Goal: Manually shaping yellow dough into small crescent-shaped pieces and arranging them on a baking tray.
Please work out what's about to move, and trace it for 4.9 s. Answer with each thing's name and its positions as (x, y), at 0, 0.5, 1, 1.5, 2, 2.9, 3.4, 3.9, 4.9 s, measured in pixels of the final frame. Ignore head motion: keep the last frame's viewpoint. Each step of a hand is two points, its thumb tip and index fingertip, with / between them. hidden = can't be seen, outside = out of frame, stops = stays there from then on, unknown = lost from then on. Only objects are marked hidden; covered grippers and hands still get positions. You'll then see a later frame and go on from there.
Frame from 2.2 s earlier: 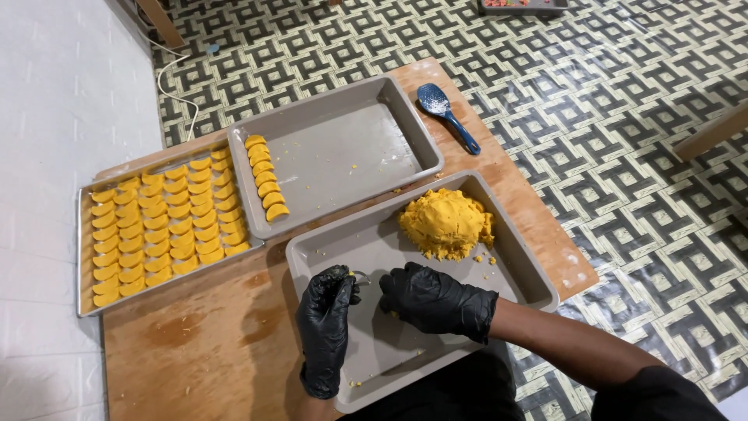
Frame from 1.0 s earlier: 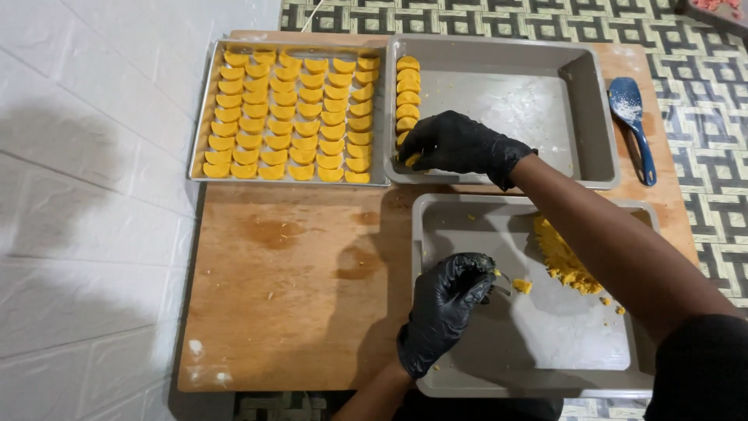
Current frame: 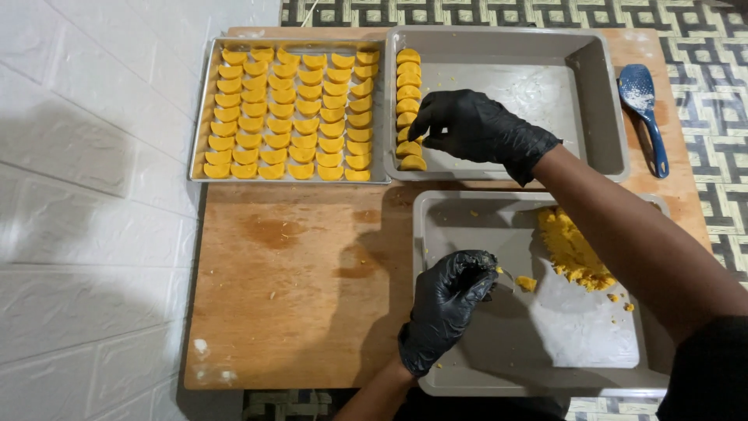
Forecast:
small metal crescent cutter: (505, 277) (504, 282) (504, 283) (504, 283) (505, 284) (514, 299) (522, 296) stops
small piece of yellow dough: (526, 283) (526, 283) (526, 283) (526, 283) (526, 283) (526, 283) hidden hidden (609, 292)
left hand: (491, 279)/(489, 260) (499, 280)/(489, 265) (502, 280)/(491, 264) (500, 280)/(492, 265) (502, 280)/(493, 267) (508, 293)/(504, 276) (511, 286)/(514, 270) (507, 294)/(513, 276) (506, 298)/(512, 282)
right hand: (426, 143)/(410, 137) (430, 163)/(421, 158) (425, 153)/(409, 150) (404, 157)/(405, 148) (416, 155)/(405, 155) (574, 315)/(558, 299) (534, 306)/(536, 287) (656, 302)/(649, 284) (619, 299)/(629, 289)

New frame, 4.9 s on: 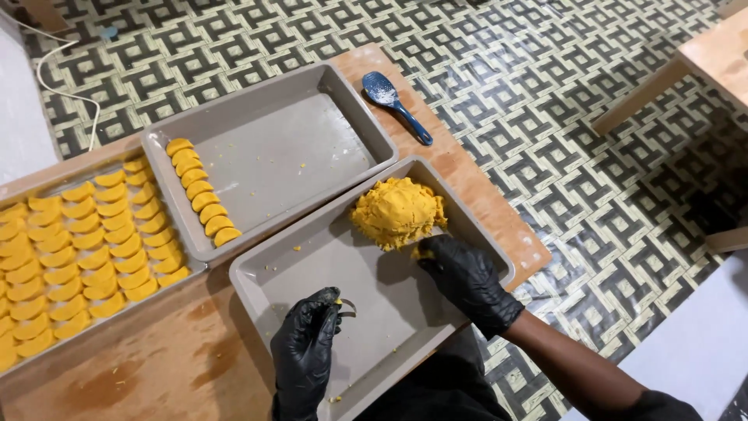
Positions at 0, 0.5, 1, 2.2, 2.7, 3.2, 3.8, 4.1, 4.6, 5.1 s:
small piece of yellow dough: (421, 254) hidden hidden (420, 260) (409, 279) (388, 273) (405, 270) hidden hidden hidden
left hand: (332, 313)/(331, 297) (330, 316)/(327, 296) (349, 312)/(345, 298) (344, 316)/(342, 298) (348, 311)/(343, 297) (343, 313)/(339, 298) (343, 313)/(340, 298) (345, 312)/(341, 298) (345, 312)/(345, 299) (342, 318)/(342, 300)
right hand: (421, 258)/(421, 247) (412, 263)/(419, 243) (448, 236)/(445, 227) (422, 257)/(412, 253) (410, 282)/(400, 273) (390, 275)/(384, 270) (406, 263)/(400, 247) (406, 279)/(392, 267) (392, 266)/(392, 262) (402, 271)/(389, 255)

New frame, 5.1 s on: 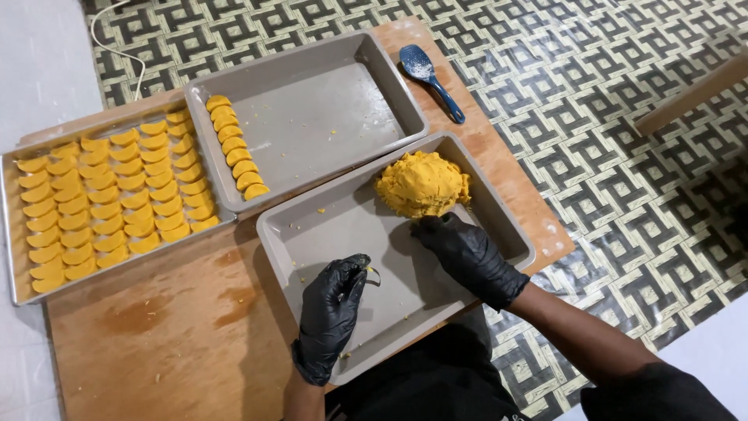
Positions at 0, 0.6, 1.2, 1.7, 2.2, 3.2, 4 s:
small piece of yellow dough: hidden hidden (392, 253) (373, 254) (374, 258) (374, 264) (372, 268)
left hand: (362, 276)/(364, 259) (359, 278)/(360, 260) (375, 269)/(365, 246) (376, 264)/(366, 260) (376, 267)/(369, 252) (376, 270)/(370, 259) (369, 277)/(366, 262)
right hand: (423, 242)/(412, 225) (418, 241)/(413, 227) (393, 251)/(384, 238) (367, 263)/(359, 247) (373, 270)/(368, 265) (380, 269)/(374, 251) (392, 266)/(403, 258)

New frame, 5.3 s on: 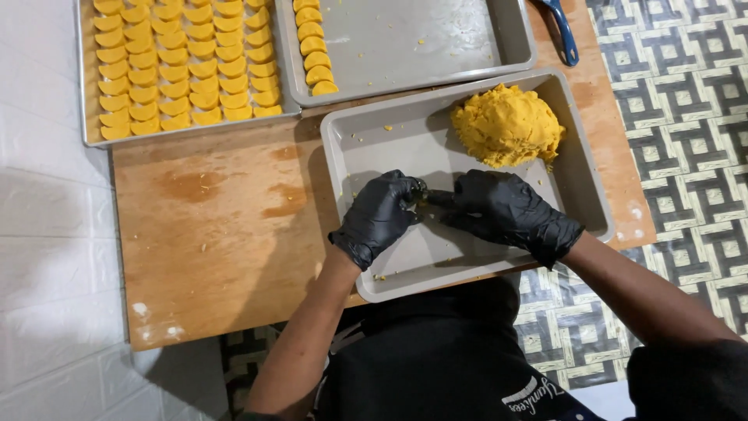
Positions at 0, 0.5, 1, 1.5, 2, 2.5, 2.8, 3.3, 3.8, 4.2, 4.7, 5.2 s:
left hand: (423, 216)/(421, 199) (426, 212)/(422, 184) (427, 210)/(423, 187) (427, 212)/(424, 183) (431, 207)/(430, 185) (430, 209)/(427, 173) (425, 211)/(415, 170) (434, 211)/(426, 173) (434, 208)/(438, 175) (436, 208)/(440, 186) (427, 210)/(423, 189) (429, 212)/(425, 201)
right hand: (442, 218)/(436, 201) (436, 220)/(431, 201) (434, 223)/(426, 195) (433, 229)/(429, 202) (446, 218)/(436, 191) (452, 229)/(448, 208) (427, 227)/(429, 204) (437, 225)/(430, 200) (456, 218)/(454, 200) (456, 227)/(444, 206) (438, 210)/(444, 185) (436, 212)/(435, 196)

